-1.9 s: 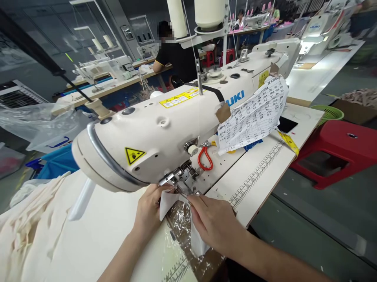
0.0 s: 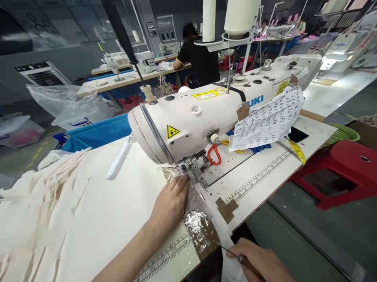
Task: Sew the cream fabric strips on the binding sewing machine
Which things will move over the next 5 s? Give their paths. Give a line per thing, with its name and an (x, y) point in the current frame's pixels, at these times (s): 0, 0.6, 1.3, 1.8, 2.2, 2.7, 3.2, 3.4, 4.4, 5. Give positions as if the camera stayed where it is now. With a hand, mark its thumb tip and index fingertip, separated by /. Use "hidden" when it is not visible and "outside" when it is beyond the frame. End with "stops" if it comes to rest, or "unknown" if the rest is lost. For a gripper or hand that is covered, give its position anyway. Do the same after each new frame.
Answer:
cream fabric piece with bound edges: (215, 223) (218, 227) (210, 229) (204, 219) (199, 213) (197, 212) (187, 222) (186, 217) (185, 197) (185, 198)
wooden-handled awl: hidden (241, 233) (230, 225) (222, 212) (214, 202) (208, 198) (195, 215) (190, 232) hidden hidden
left hand: (181, 190)/(191, 179) (178, 191)/(190, 177) (178, 185)/(190, 180) (178, 187)/(189, 180) (178, 187)/(187, 178) (181, 189)/(189, 179) (185, 185)/(186, 182) (179, 177)/(184, 178) (182, 173)/(182, 177) (183, 175)/(182, 177)

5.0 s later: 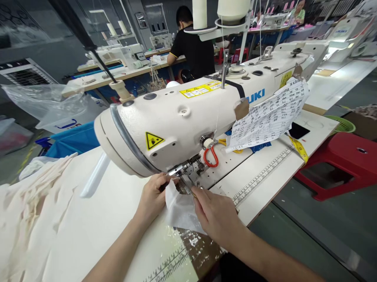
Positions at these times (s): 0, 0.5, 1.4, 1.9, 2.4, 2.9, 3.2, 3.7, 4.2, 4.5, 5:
cream fabric piece with bound edges: (180, 208) (181, 206) (182, 208) (197, 232) (199, 234) (202, 232) (203, 229) (197, 217) (183, 215) (190, 209) (169, 183)
wooden-handled awl: hidden hidden hidden (220, 249) (217, 241) (211, 229) (207, 222) (199, 213) (196, 215) (199, 220) (222, 215)
left hand: (177, 181)/(176, 182) (176, 180)/(176, 182) (174, 181)/(175, 182) (180, 195)/(185, 184) (184, 199)/(186, 183) (187, 207)/(187, 185) (189, 211)/(191, 189) (184, 206)/(187, 187) (169, 194)/(177, 180) (187, 205)/(187, 188) (188, 205)/(188, 188)
right hand: (197, 199)/(191, 188) (198, 199)/(191, 190) (196, 197)/(191, 187) (233, 249)/(217, 245) (231, 243)/(213, 230) (224, 230)/(208, 221) (219, 224)/(205, 217) (210, 215)/(198, 210) (201, 215)/(194, 215) (206, 222)/(197, 223) (223, 213)/(219, 219)

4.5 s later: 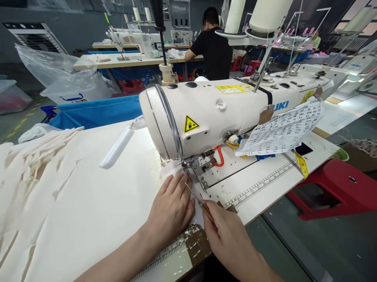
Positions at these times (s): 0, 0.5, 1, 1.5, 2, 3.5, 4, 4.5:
cream fabric piece with bound edges: (193, 200) (176, 173) (173, 169) (171, 168) (166, 162) hidden (73, 216) outside
wooden-handled awl: (206, 210) (230, 209) (229, 210) (226, 208) hidden (237, 169) (236, 178) (236, 178)
left hand: (192, 195)/(192, 181) (192, 196)/(192, 180) (191, 199)/(193, 182) (191, 199)/(192, 181) (186, 189)/(189, 175) unknown
right hand: (208, 214)/(199, 214) (226, 209)/(220, 214) (225, 210)/(218, 211) (224, 212)/(214, 195) (195, 207)/(187, 199) (235, 177)/(229, 169) (209, 232)/(192, 234) (116, 195)/(108, 200)

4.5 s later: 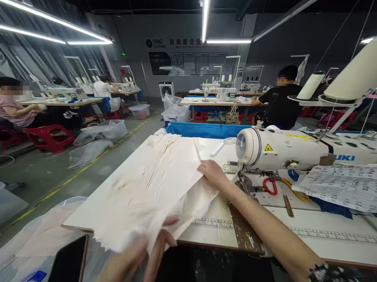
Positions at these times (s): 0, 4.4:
cream fabric piece with bound edges: (187, 200) (208, 206)
left hand: (154, 228)/(175, 222) (143, 225)/(142, 211)

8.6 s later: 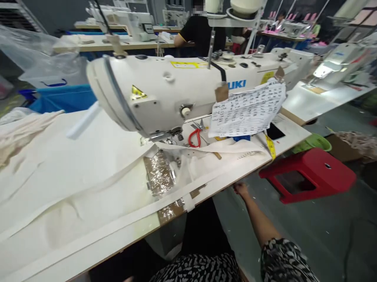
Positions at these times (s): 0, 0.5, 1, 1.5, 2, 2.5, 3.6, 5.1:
white measuring tape: hidden (241, 237) (179, 261) (77, 244) (77, 242) (79, 240) (84, 234) (108, 223)
right hand: (227, 180)/(228, 180) (247, 218)/(250, 233) (199, 258)/(195, 235) (92, 234)/(105, 242) (93, 229)/(107, 235) (100, 225)/(104, 228) (130, 210)/(132, 214) (171, 193)/(170, 198)

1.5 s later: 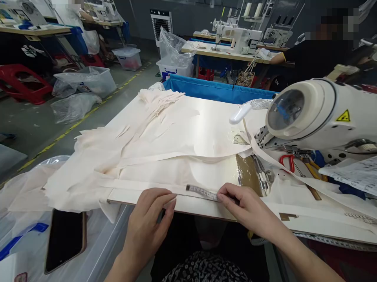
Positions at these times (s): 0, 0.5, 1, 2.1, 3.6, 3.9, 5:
white measuring tape: (205, 193) (198, 190) (199, 189) (204, 188) (223, 192) (231, 194) (249, 198)
left hand: (170, 201)/(176, 198) (173, 200)/(183, 188) (175, 198)/(183, 187) (220, 211)/(229, 191) (257, 220)/(271, 200) (256, 219)/(271, 202) (253, 219)/(270, 204)
right hand: (220, 194)/(222, 204) (212, 189)/(214, 199) (216, 189)/(214, 192) (231, 191)/(230, 195) (265, 200)/(263, 204) (287, 205)/(286, 208) (297, 208)/(296, 208)

